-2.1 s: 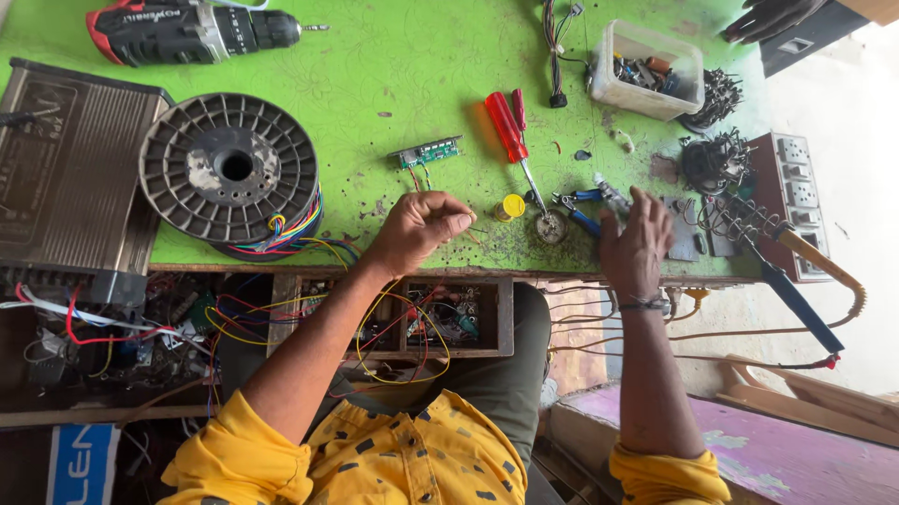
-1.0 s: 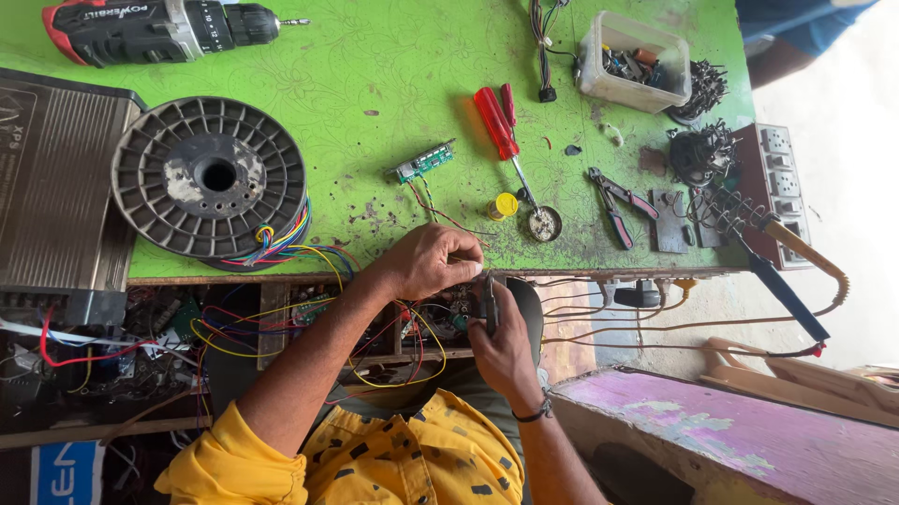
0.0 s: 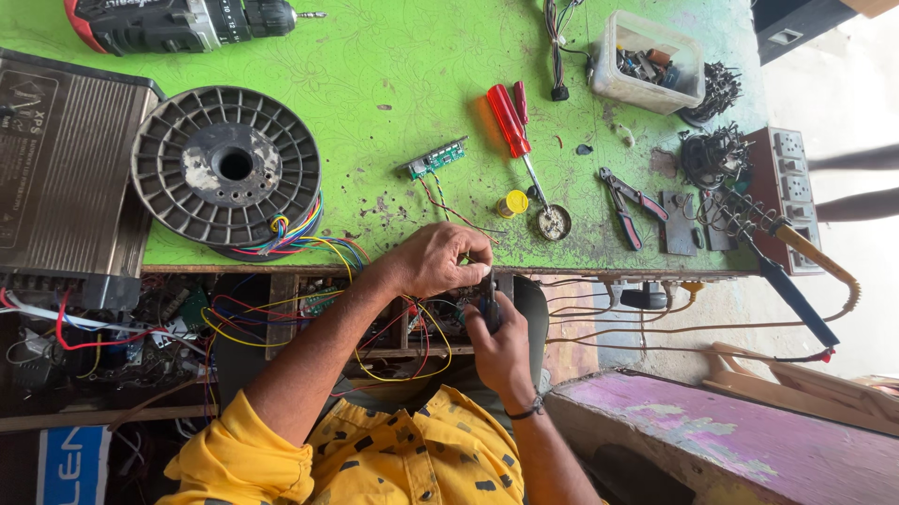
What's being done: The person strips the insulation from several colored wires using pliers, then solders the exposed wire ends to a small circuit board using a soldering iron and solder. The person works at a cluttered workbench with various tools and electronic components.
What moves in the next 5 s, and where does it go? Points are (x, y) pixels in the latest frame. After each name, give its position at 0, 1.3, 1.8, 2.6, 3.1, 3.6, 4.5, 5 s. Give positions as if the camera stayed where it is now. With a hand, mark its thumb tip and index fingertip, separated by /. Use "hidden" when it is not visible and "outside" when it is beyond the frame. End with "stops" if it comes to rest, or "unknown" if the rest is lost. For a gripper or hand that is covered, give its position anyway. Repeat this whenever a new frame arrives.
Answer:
blue-handled wire cutters: (487, 300) (585, 230) (585, 230) (614, 233) (513, 250) (497, 242) (492, 247) (583, 153)
small green circuit board with wire leads: (437, 159) (422, 146) (423, 146) (420, 128) (427, 138) (432, 139) stops
left hand: (484, 275)/(479, 265) (484, 228)/(475, 217) (481, 225)/(482, 208) (483, 206)/(479, 192) (472, 200)/(475, 199) (477, 210)/(477, 206) (477, 212)/(477, 204) (494, 237)/(482, 226)
right hand: (473, 311)/(475, 311) (493, 256)/(507, 232) (478, 229)/(482, 221) (604, 237)/(637, 208) (500, 260)/(518, 219) (484, 254)/(504, 209) (483, 251)/(497, 235) (559, 151)/(581, 120)

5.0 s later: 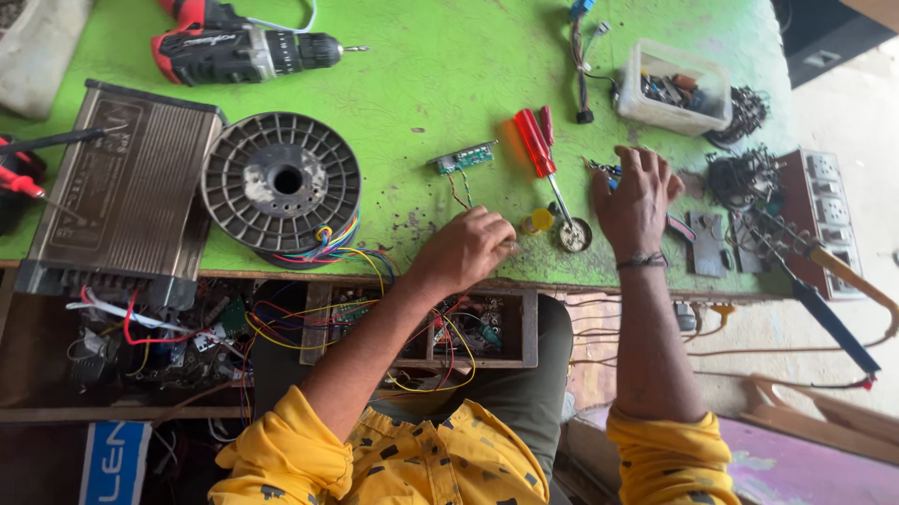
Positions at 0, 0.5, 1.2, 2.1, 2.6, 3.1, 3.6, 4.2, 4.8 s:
small green circuit board with wire leads: (464, 157) (494, 157) (506, 293) (747, 180) (501, 194) (520, 195) (533, 191) (542, 209) (545, 214)
left hand: (519, 253)/(508, 243) (501, 311)/(474, 299) (490, 309)/(500, 262) (427, 320)/(428, 333) (372, 368)/(372, 354) (349, 352)/(338, 319) (401, 353)/(393, 353) (367, 321)/(366, 303) (379, 328)/(374, 301)
right hand: (584, 172)/(606, 143) (508, 166)/(505, 142) (514, 300)/(535, 254) (735, 225)/(707, 198) (525, 214)/(509, 211) (547, 219)/(531, 210) (560, 219)/(527, 210) (570, 235)/(546, 232) (572, 240)/(538, 231)

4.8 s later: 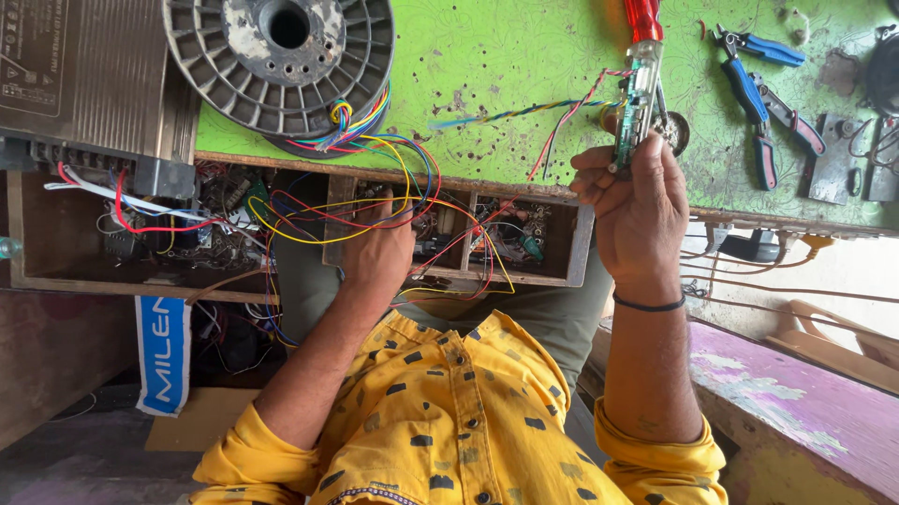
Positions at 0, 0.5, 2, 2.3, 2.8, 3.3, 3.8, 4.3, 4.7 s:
small green circuit board with wire leads: (636, 104) (608, 105) (612, 110) (607, 123) (568, 96) stops
small metal component with pins: hidden hidden hidden hidden hidden hidden (510, 217) (490, 116) (494, 131)
loose bunch of colored wires: (368, 208) (368, 208) (324, 219) (317, 216) stops
left hand: (410, 227)/(404, 198) (506, 290)/(520, 267) (331, 268)/(311, 243) (343, 308)/(322, 228) (338, 298)/(327, 263) (383, 294)/(376, 252) (512, 236)/(517, 192) (485, 127)/(504, 115) (495, 145)/(506, 122)
right hand: (662, 142)/(616, 127) (634, 142)/(596, 130) (640, 144)/(609, 138) (641, 147)/(607, 141) (585, 148)/(603, 132) (491, 247)/(502, 246) (534, 233)/(534, 222) (532, 237)/(533, 239) (529, 232)/(526, 242)

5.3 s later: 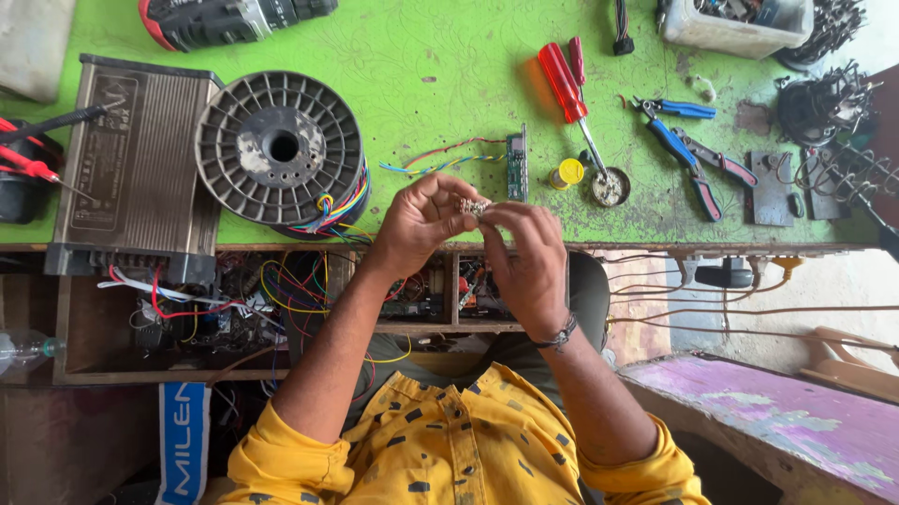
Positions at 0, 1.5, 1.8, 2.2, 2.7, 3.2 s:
blue-handled wire cutters: (669, 122) (671, 115) (628, 222) (501, 249) stops
left hand: (471, 222)/(471, 197) (469, 185)/(477, 178) (469, 198)/(478, 187) (470, 203)/(473, 204) stops
right hand: (484, 227)/(493, 211) (652, 123)/(689, 72) (593, 224)/(613, 188) (488, 260)/(523, 213) (483, 258)/(516, 216) (482, 258)/(510, 221)

